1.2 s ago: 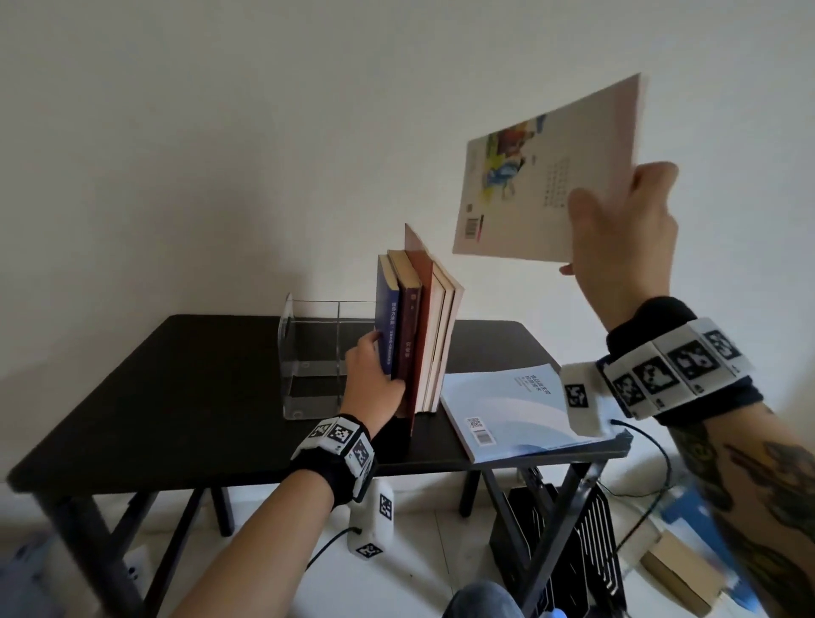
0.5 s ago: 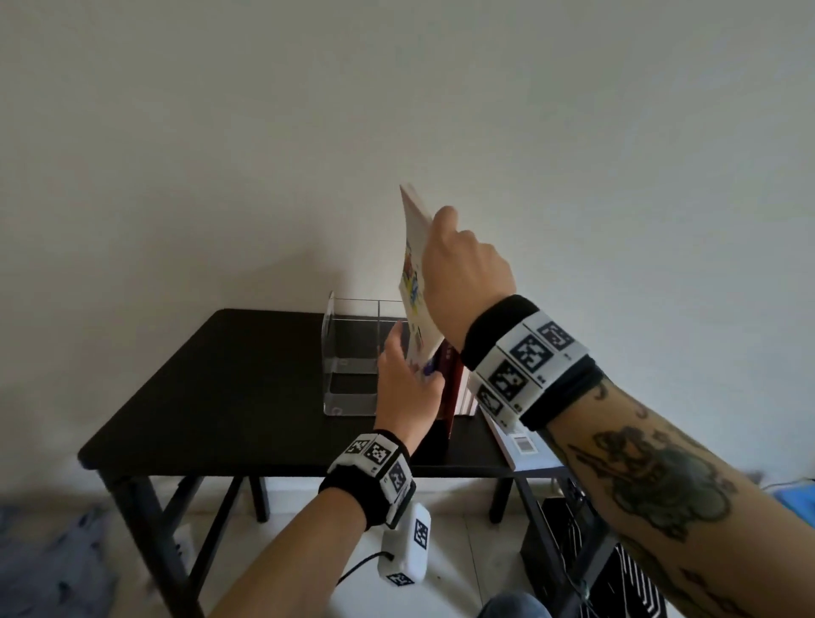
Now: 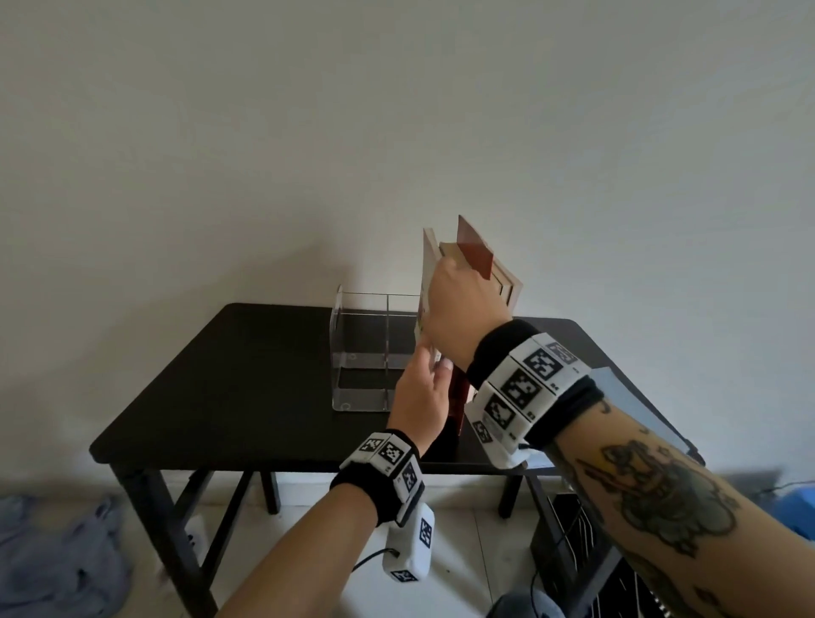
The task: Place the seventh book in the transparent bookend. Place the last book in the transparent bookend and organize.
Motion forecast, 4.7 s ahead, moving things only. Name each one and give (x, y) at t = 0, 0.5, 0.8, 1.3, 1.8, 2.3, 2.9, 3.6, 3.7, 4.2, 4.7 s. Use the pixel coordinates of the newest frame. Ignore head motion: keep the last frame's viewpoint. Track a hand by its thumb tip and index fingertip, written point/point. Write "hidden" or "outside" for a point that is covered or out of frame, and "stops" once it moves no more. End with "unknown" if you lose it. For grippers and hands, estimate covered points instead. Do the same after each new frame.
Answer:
cream paperback with colorful illustration: (429, 287) (432, 305) (432, 309) (431, 312) (431, 312) (432, 311) (433, 309) (431, 316) (431, 319) (428, 354) hidden
large light blue book: (624, 405) (624, 405) (624, 405) (624, 405) (590, 417) (606, 417) (664, 189) (517, 122) (477, 155) (419, 242) (405, 269)
left hand: (440, 370)/(440, 346) (450, 374)/(437, 337) (436, 343)/(435, 327) (433, 347)/(431, 330) (436, 349)/(431, 331) (436, 349)/(431, 331) (440, 344)/(438, 335) (435, 357)/(429, 349) (434, 359)/(429, 352) (438, 373)/(400, 348) (441, 373)/(430, 326)
right hand: (440, 303)/(440, 285) (445, 336)/(452, 334) (479, 380)/(491, 387) (534, 410)/(563, 395) (574, 413)/(652, 423) (616, 402)/(650, 412) (741, 181)/(790, 153) (594, 110)/(639, 88) (546, 140)/(581, 122) (479, 228)/(487, 209) (449, 248)/(454, 227)

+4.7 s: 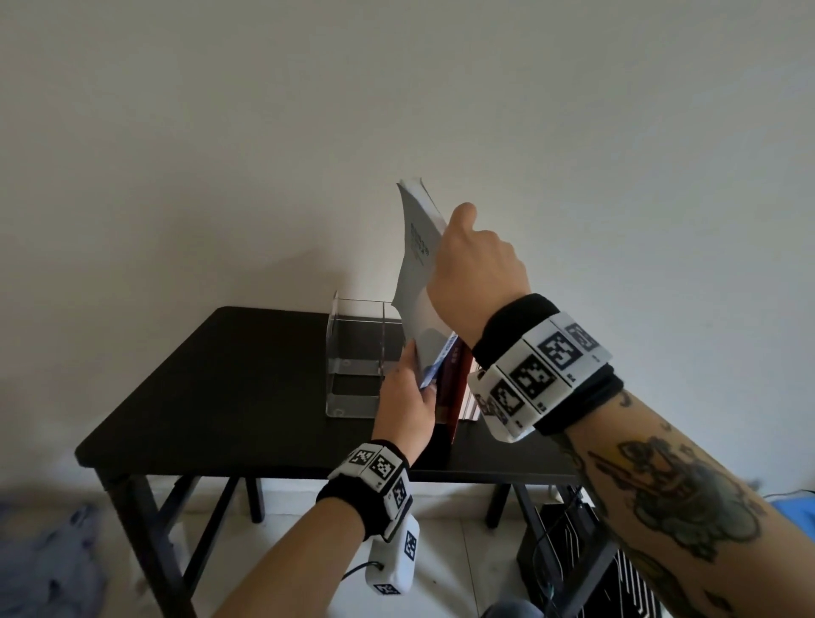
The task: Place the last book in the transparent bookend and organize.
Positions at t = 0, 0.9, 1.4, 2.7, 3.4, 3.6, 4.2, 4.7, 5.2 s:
cream paperback with colorful illustration: hidden hidden hidden (422, 332) (357, 320) (334, 316) (279, 292) (250, 285) (247, 285)
large light blue book: (420, 280) (413, 310) (422, 312) (413, 325) (341, 316) (315, 306) (250, 283) (227, 274) (227, 274)
transparent bookend holding books: (367, 357) (367, 357) (367, 357) (370, 345) (313, 331) (291, 322) (244, 306) (222, 296) (219, 291)
left hand: (435, 382)/(425, 335) (419, 406)/(418, 381) (417, 406)/(416, 398) (415, 391)/(355, 338) (345, 368)/(297, 332) (324, 358)/(277, 327) (277, 332)/(223, 303) (251, 316)/(200, 286) (246, 314)/(198, 284)
right hand: (448, 260)/(454, 239) (431, 314)/(429, 284) (426, 348)/(433, 289) (417, 410)/(469, 363) (377, 389)/(412, 358) (356, 377)/(392, 348) (312, 344)/(353, 321) (286, 329)/(324, 309) (279, 327)/(320, 307)

